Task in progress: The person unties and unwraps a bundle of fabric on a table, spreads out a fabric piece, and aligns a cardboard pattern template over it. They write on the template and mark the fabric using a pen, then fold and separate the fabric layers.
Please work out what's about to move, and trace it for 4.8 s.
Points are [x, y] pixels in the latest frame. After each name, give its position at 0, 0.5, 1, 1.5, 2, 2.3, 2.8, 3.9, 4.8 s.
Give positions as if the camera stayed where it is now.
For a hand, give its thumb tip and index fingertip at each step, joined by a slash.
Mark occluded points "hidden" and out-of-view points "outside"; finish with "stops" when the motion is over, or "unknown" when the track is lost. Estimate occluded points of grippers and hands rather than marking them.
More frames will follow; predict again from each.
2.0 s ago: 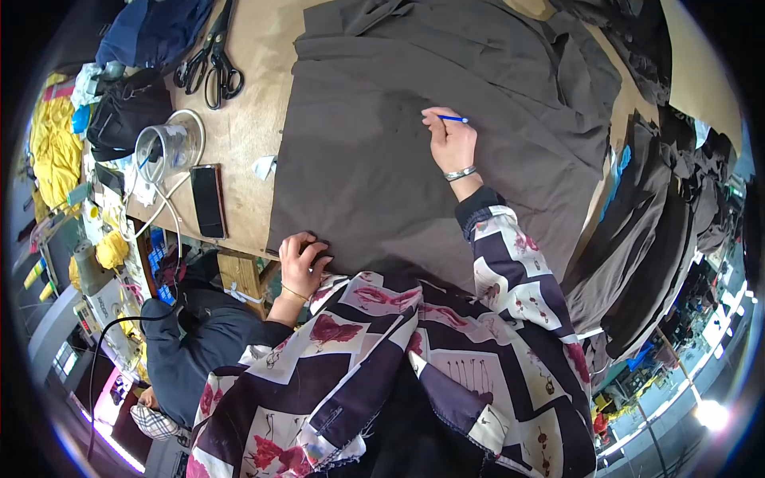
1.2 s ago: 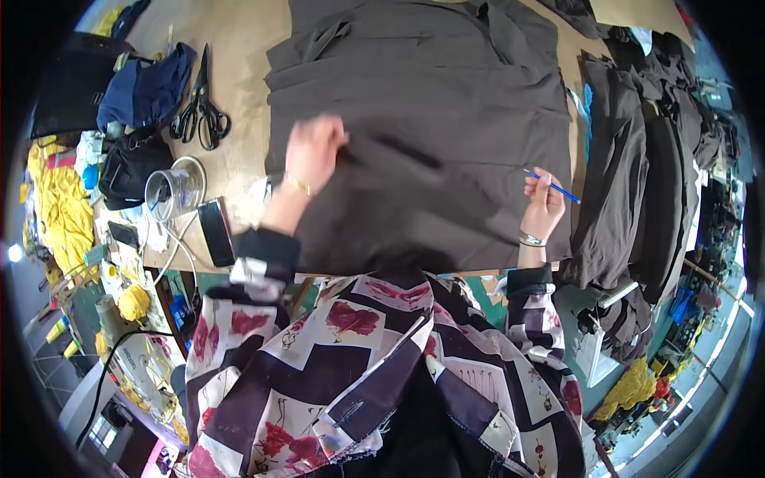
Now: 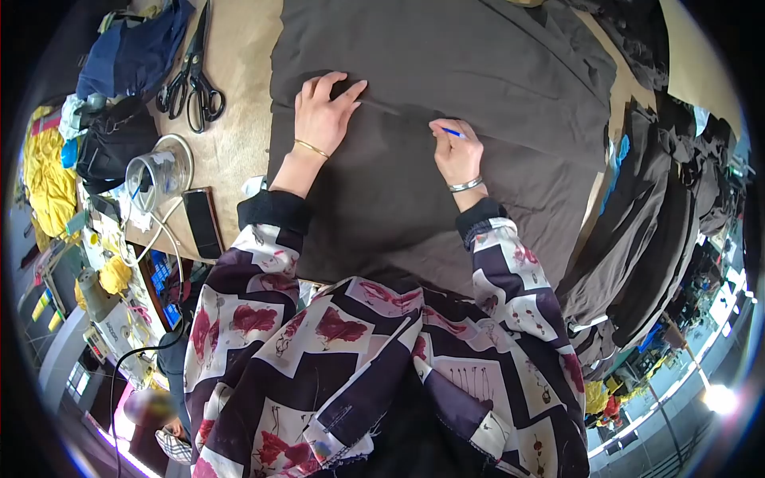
blue pen: [449, 131] [455, 152] [448, 123] [446, 142] [439, 124] [426, 116] [422, 133] [603, 147] hidden
stack of dark gray-brown fabric panels: [433, 110] [433, 110] [433, 110] [433, 110] [433, 110] [433, 110] [433, 110] [433, 110] [438, 125]
left hand: [353, 102]/[365, 83] [352, 97]/[362, 83] [352, 96]/[361, 82] [352, 96]/[360, 83] [352, 97]/[359, 83] [350, 97]/[359, 82] [351, 97]/[360, 82] outside [328, 139]/[336, 127]
right hand: [439, 122]/[437, 122] [437, 143]/[434, 145] [422, 116]/[418, 119] [418, 134]/[415, 137] [406, 119]/[403, 122] [394, 112]/[393, 115] [393, 130]/[391, 133] [600, 158]/[609, 150] [587, 188]/[585, 175]

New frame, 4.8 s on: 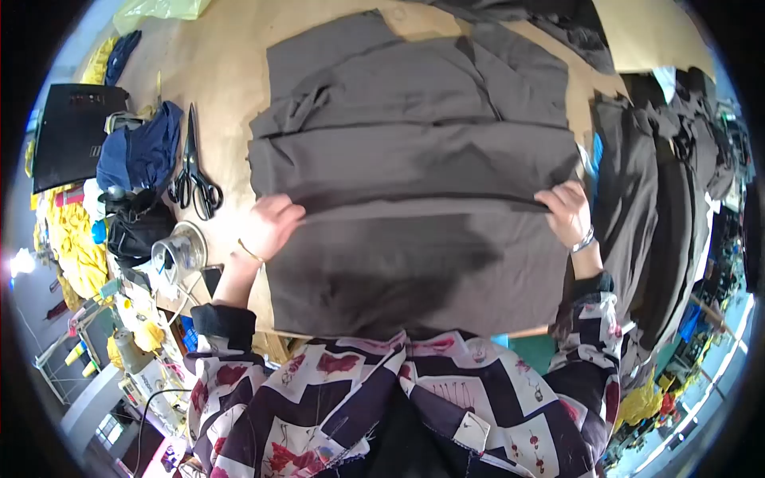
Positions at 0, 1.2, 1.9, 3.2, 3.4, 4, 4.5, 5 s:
stack of dark gray-brown fabric panels: [414, 179] [407, 170] [409, 168] [423, 178] [422, 179] [423, 196] [419, 209] [426, 190]
left hand: [296, 223]/[298, 213] [301, 148]/[299, 140] [300, 135]/[292, 129] [288, 295]/[289, 295] [294, 291]/[292, 292] [244, 296]/[238, 297] [250, 373]/[247, 377] [159, 300]/[155, 292]
right hand: [551, 208]/[543, 197] [513, 132]/[507, 121] [498, 120]/[500, 111] [548, 306]/[551, 305] [535, 315]/[541, 307] [620, 332]/[623, 332] [624, 367]/[625, 367] [680, 295]/[682, 294]

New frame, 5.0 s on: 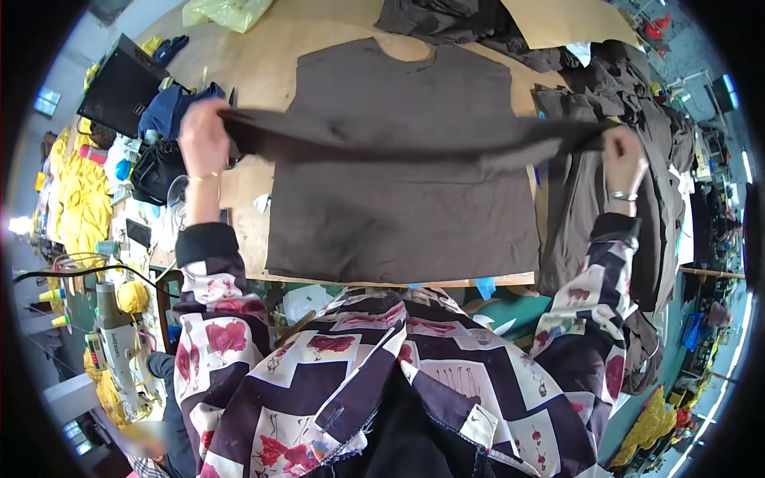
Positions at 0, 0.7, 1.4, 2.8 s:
stack of dark gray-brown fabric panels: [404, 137] [396, 192] [389, 136] [399, 150]
left hand: [212, 120]/[218, 107] [180, 298]/[184, 290] [268, 110]/[266, 89] [255, 206]/[251, 209]
right hand: [614, 139]/[616, 139] [620, 306]/[623, 304] [539, 114]/[545, 99] [530, 210]/[532, 206]

